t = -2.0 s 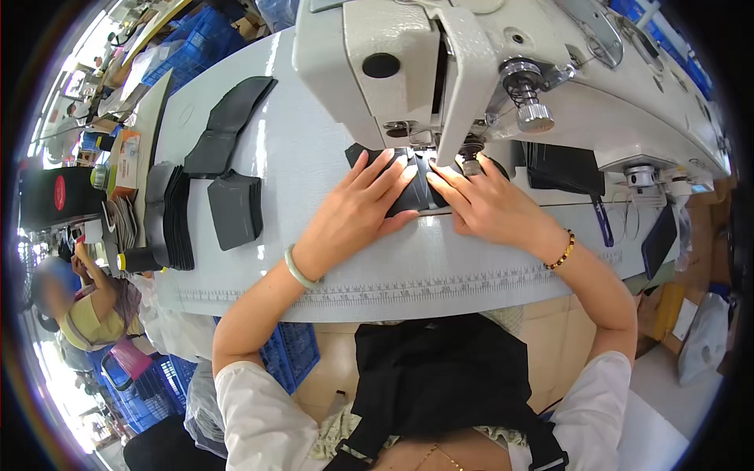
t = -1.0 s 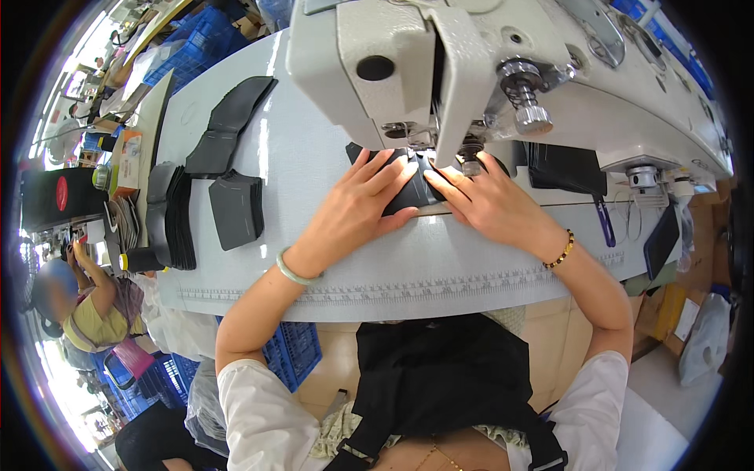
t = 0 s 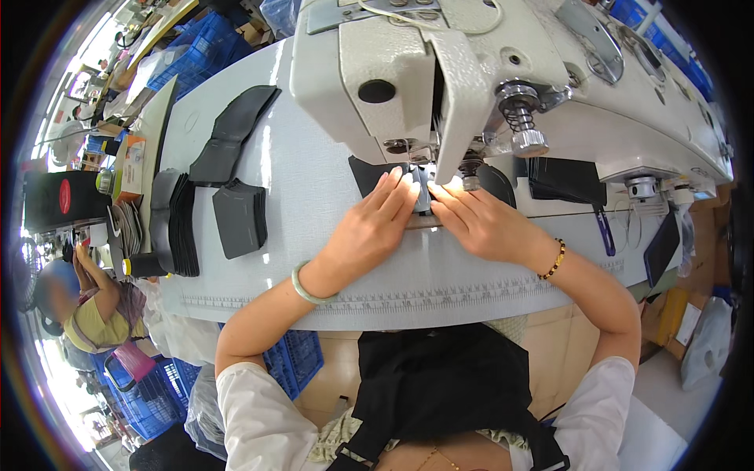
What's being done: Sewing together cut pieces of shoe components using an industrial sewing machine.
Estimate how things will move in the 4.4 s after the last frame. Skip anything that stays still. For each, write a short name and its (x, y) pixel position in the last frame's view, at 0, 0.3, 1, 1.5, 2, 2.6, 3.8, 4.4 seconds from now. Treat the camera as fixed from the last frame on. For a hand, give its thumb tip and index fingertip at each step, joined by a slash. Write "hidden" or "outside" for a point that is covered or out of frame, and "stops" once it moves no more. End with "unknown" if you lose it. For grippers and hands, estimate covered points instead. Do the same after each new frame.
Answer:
left hand: (399, 214)/(417, 186) (395, 210)/(413, 183) (382, 214)/(403, 186) (388, 218)/(405, 191) (380, 203)/(406, 183) (377, 207)/(400, 189) (374, 190)/(394, 177) (377, 188)/(396, 178)
right hand: (453, 221)/(443, 202) (452, 216)/(441, 197) (454, 207)/(435, 188) (454, 211)/(436, 191) (457, 198)/(448, 187) (456, 197)/(452, 187) (455, 185)/(462, 186) (457, 184)/(456, 179)

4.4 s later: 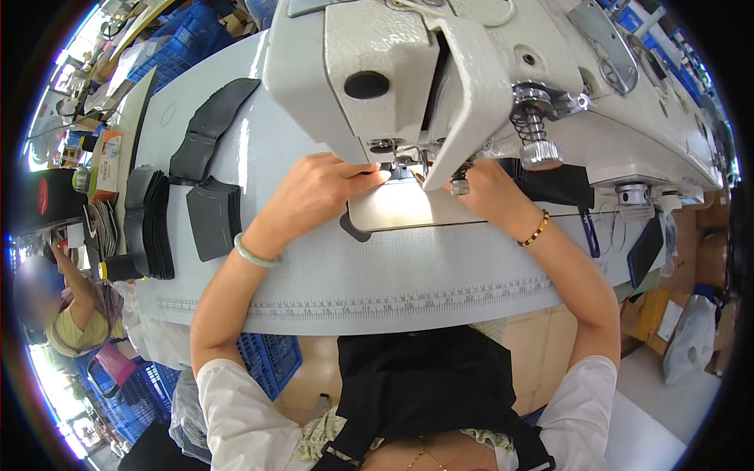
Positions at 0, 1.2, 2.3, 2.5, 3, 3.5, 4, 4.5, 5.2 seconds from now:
joined black leather shoe panels: (401, 173) hidden hidden hidden (320, 107) (330, 100) (202, 126) stops
angular black leather shoe piece: (212, 219) (212, 219) (212, 219) (212, 219) (212, 219) (212, 219) (212, 219) (218, 216) (374, 230)
left hand: (357, 188)/(377, 177) (354, 169)/(379, 156) (352, 171)/(372, 161) (349, 173)/(372, 161) (309, 150)/(316, 124) (315, 144)/(319, 118) (190, 166)/(186, 144) (244, 203)/(204, 192) (371, 228)/(346, 180)
right hand: (441, 185)/(440, 179) (436, 179)/(453, 180) (448, 176)/(447, 175) (443, 174)/(443, 172) (445, 170)/(446, 161) (548, 208)/(550, 171) (559, 185)/(561, 153) (559, 186)/(558, 159) (541, 193)/(553, 157)

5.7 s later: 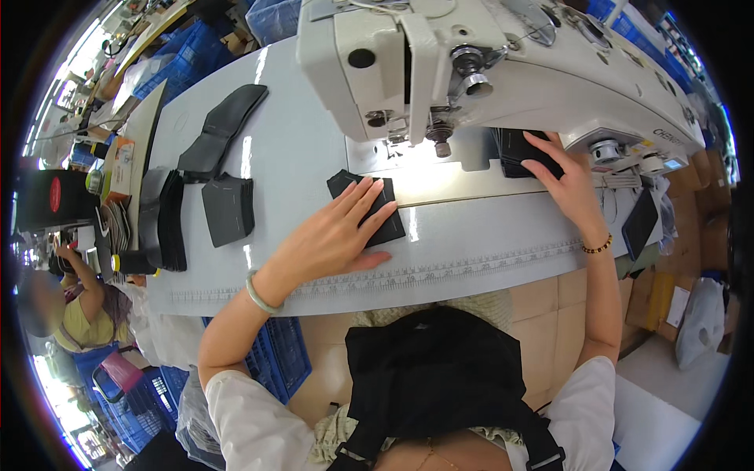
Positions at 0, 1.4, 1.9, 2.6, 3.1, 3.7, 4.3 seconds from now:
angular black leather shoe piece: (368, 210) (371, 189) (371, 188) (369, 177) (369, 175) stops
rounded black leather shoe piece: (530, 153) (440, 185) (439, 188) (440, 176) (440, 174) stops
left hand: (378, 246)/(392, 202) (381, 228)/(390, 186) (383, 227)/(394, 184) (386, 217)/(387, 173) (387, 215)/(388, 172) (387, 202)/(394, 174) (383, 201)/(389, 172)
right hand: (527, 165)/(530, 137) (441, 220)/(415, 190) (437, 224)/(413, 191) (435, 213)/(417, 179) (436, 213)/(418, 178) (434, 194)/(414, 175) (434, 193)/(414, 172)

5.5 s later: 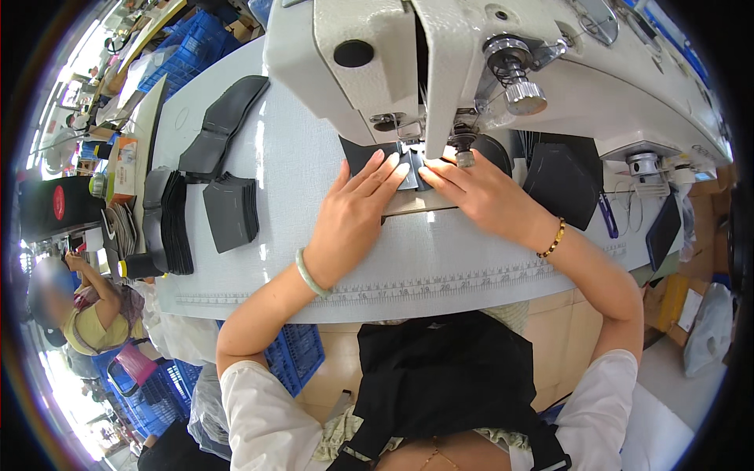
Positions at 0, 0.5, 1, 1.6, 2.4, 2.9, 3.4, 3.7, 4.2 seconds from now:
left hand: (375, 197)/(404, 167) (384, 203)/(402, 174) (376, 188)/(404, 167) (374, 193)/(398, 175) (372, 183)/(396, 167) (373, 185)/(397, 170) (377, 181)/(392, 165) (371, 174)/(387, 155) (367, 169)/(386, 150)
right hand: (450, 194)/(431, 172) (449, 192)/(429, 176) (452, 185)/(431, 169) (458, 184)/(426, 169) (455, 179)/(445, 168) (455, 179)/(451, 176) (455, 169)/(444, 160) (457, 164)/(440, 153) (462, 163)/(465, 166)

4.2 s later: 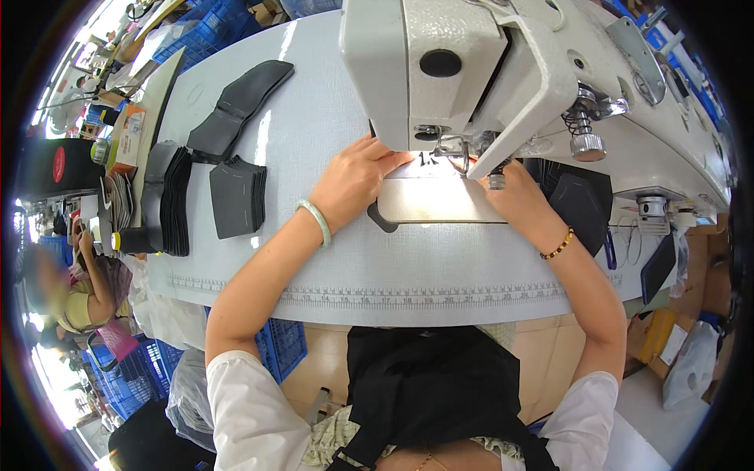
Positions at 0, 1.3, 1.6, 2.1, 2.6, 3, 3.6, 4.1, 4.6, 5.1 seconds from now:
angular black leather shoe piece: hidden (361, 111) (389, 108) (308, 119) (307, 114) (211, 97) (209, 131) stops
rounded black leather shoe piece: hidden hidden hidden (368, 85) (367, 89) (220, 51) (255, 85) stops
angular black leather shoe piece: (237, 198) (237, 198) (237, 198) (237, 198) (237, 198) (237, 198) (239, 195) (381, 201) (384, 189) (395, 193)
rounded black leather shoe piece: (580, 211) (580, 211) (580, 211) (580, 211) (575, 209) (578, 209) (582, 202) (469, 211) (468, 204) (466, 204)
left hand: (383, 171)/(405, 154) (379, 167)/(400, 149) (390, 163)/(411, 139) (339, 151)/(337, 122) (326, 145)/(331, 118) (214, 128)/(215, 113) (253, 180)/(212, 156) (396, 218)/(379, 167) (402, 224)/(412, 190) (388, 238)/(415, 192)
right hand: (478, 178)/(481, 181) (466, 178)/(464, 170) (488, 174)/(465, 151) (518, 203)/(504, 172) (570, 238)/(568, 198) (566, 237)/(568, 198) (567, 230)/(565, 201) (469, 236)/(455, 209) (465, 228)/(445, 194) (456, 235)/(442, 192)

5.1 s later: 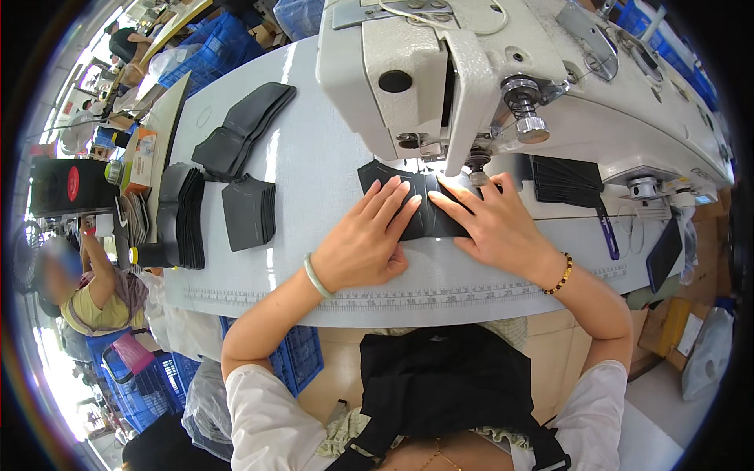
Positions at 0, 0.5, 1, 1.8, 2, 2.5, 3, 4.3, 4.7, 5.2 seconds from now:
angular black leather shoe piece: (395, 201) (394, 201) (395, 198) (395, 197) (395, 197) (396, 187) (394, 187) (396, 182) stops
rounded black leather shoe piece: (459, 206) (458, 207) (465, 210) (463, 205) (463, 204) (464, 190) (463, 189) (467, 187) (465, 182) (469, 180)
left hand: (391, 244)/(414, 199) (395, 239)/(415, 196) (405, 230)/(422, 191) (400, 234)/(420, 194) (399, 233)/(420, 192) (406, 217)/(413, 182) (406, 216)/(409, 187) (406, 212)/(418, 183) (404, 210)/(415, 188) (403, 208)/(419, 182)
right hand: (456, 238)/(439, 197) (454, 238)/(440, 196) (451, 238)/(443, 196) (453, 233)/(442, 192) (453, 233)/(442, 192) (455, 219)/(452, 189) (456, 219)/(453, 192) (465, 205)/(441, 188) stops

